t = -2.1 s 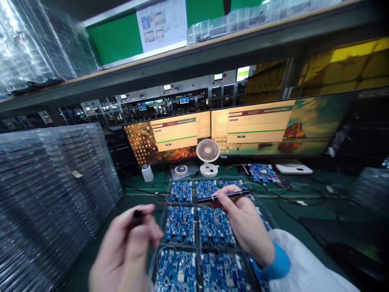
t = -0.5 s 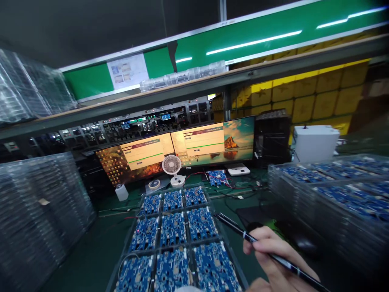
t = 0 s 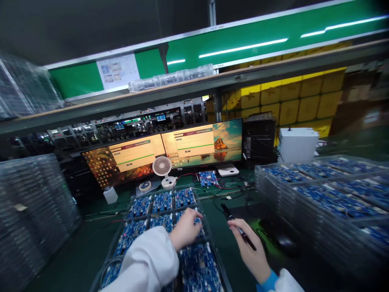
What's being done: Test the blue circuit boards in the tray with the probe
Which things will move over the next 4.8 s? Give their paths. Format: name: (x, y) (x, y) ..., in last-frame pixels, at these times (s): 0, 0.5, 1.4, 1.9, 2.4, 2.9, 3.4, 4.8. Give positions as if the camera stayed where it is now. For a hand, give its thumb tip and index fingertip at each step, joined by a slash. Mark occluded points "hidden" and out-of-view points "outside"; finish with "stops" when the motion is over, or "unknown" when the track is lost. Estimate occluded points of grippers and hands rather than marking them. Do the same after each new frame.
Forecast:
black pen-style probe: (239, 228) (230, 225) (229, 226) (229, 226) (231, 225) stops
yellow test cable: hidden hidden hidden hidden hidden (211, 216) (206, 214) (201, 211)
left hand: (198, 225)/(203, 218) (175, 194)/(176, 188) (177, 189)/(176, 185) (185, 193)/(185, 193) (188, 191)/(190, 194) (199, 226)/(200, 228) (190, 219)/(193, 219) (191, 225)/(193, 223)
right hand: (232, 225)/(229, 225) (226, 226)/(220, 225) (226, 228)/(219, 228) (225, 227)/(219, 228) (227, 225)/(221, 226) (227, 224)/(224, 223) (224, 231)/(220, 223) (225, 230)/(221, 223)

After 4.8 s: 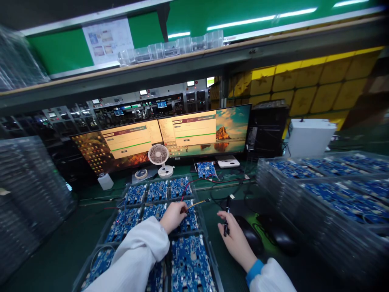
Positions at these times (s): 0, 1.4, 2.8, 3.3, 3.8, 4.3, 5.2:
red and black power lead: (185, 189) (181, 191) (177, 184) (178, 183) (180, 186) stops
left hand: (185, 216)/(187, 214) (175, 204)/(176, 207) (168, 202)/(172, 199) (169, 202)/(173, 201) (169, 205)/(174, 203) (151, 198)/(156, 194) (118, 207)/(121, 207)

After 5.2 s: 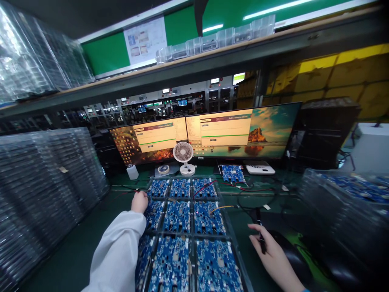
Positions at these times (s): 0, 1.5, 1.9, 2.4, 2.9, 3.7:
red and black power lead: (136, 191) (124, 228) (124, 226) (126, 227) (122, 226) (107, 229)
left hand: (144, 197)/(146, 197) (134, 255)/(135, 256) (134, 255)/(134, 256) (134, 258)/(134, 258) (135, 258)/(136, 258) (126, 233)/(127, 229)

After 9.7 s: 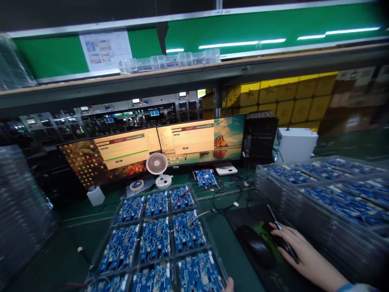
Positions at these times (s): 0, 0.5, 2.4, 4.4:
black pen-style probe: (282, 233) (291, 231) (293, 233) (249, 227)
right hand: (279, 245)/(270, 234) (284, 240)/(277, 229) (284, 240)/(278, 230) (250, 252)/(243, 238)

